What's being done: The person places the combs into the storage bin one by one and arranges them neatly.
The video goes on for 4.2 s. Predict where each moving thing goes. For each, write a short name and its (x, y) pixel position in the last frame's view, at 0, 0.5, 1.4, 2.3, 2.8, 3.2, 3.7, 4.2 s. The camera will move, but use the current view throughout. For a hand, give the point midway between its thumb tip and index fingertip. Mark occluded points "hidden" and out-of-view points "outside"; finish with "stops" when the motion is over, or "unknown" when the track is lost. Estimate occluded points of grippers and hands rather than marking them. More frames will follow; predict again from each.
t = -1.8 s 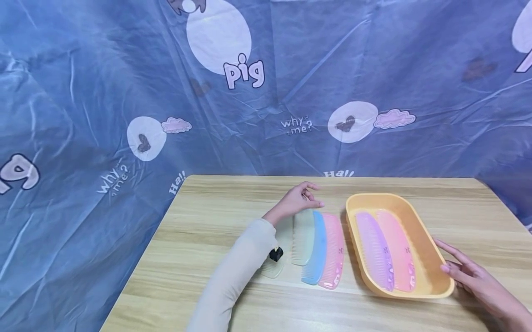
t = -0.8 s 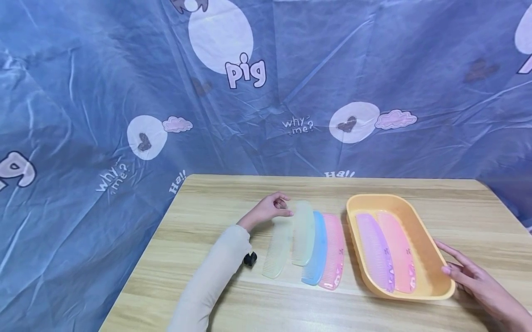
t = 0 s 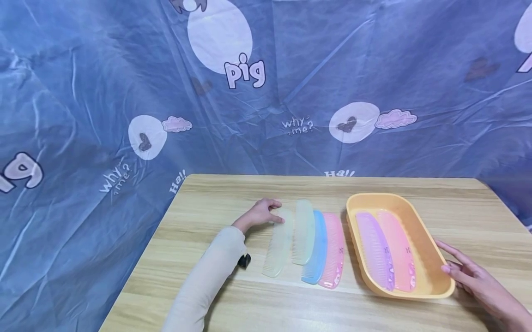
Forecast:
pale yellow-green translucent comb: (280, 243) (278, 243) (275, 251) (275, 256) (276, 258) (280, 256) (287, 245) (306, 229)
left hand: (289, 213) (288, 216) (284, 223) (282, 225) (282, 226) (283, 223) (289, 210) (306, 194)

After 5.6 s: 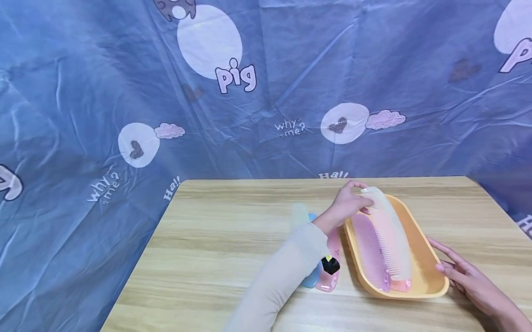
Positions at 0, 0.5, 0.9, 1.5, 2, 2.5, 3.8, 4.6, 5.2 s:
pale yellow-green translucent comb: (390, 232) (395, 237) (395, 239) (401, 242) (396, 245) (396, 245) (391, 232) stops
left hand: (380, 197) (392, 204) (392, 208) (391, 211) (393, 211) (407, 221) (419, 272) (413, 281) (421, 280)

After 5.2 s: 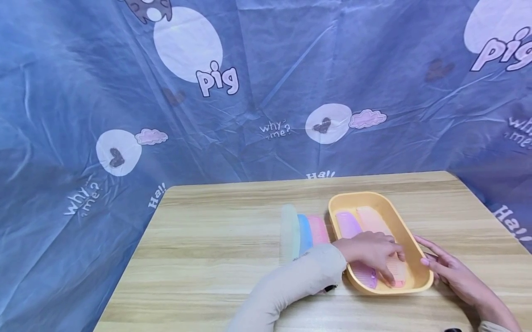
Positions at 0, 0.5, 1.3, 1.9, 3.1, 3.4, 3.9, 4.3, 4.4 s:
pale yellow-green translucent comb: (380, 232) (388, 246) stops
pale green translucent comb: (289, 233) (289, 233) (289, 233) (289, 233) (289, 233) (289, 233) (279, 249) (278, 245) (277, 245)
left hand: (408, 277) (399, 265) (402, 251) (360, 216) (296, 209) (296, 211) (294, 214) stops

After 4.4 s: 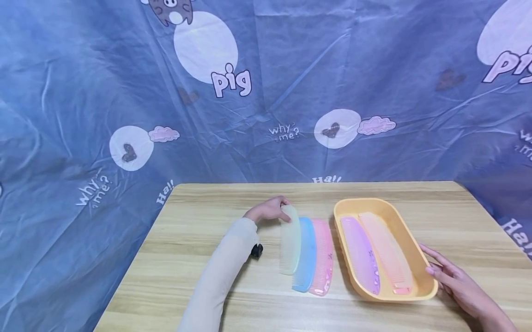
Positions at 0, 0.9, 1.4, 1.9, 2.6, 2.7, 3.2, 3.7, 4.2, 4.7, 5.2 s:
pale green translucent comb: (290, 240) (287, 233) (305, 226) (332, 220) (363, 237) (363, 237) (360, 241) (363, 247) (361, 252) stops
left hand: (296, 216) (292, 204) (307, 195) (332, 187) (362, 202) (362, 204) (362, 208) (364, 214) (359, 212) (349, 208) (329, 209)

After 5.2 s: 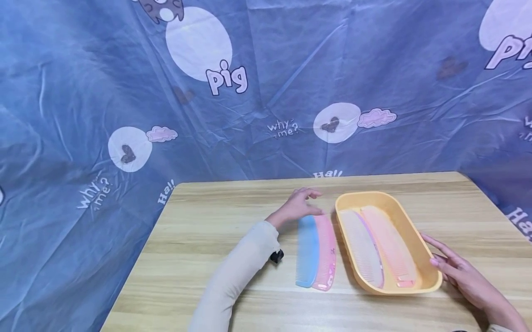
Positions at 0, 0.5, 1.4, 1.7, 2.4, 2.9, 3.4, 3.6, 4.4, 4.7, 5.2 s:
blue comb: (308, 251) (308, 251) (306, 249) (306, 250) (301, 256) (301, 253) (300, 249) (305, 247) (346, 225) (367, 226) (385, 228)
left hand: (330, 204) (320, 213) (314, 221) (314, 221) (308, 224) (306, 222) (306, 216) (307, 212) (339, 188) (358, 188) (375, 192)

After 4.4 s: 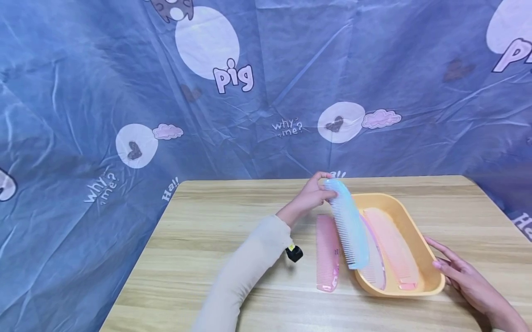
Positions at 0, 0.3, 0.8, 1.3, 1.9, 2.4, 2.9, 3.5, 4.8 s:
blue comb: (349, 223) (370, 224) (388, 228) (396, 233) (403, 235) (404, 237) (402, 243) stops
left hand: (343, 187) (362, 188) (378, 192) (386, 199) (394, 204) (394, 206) (394, 204) (385, 201) (342, 207)

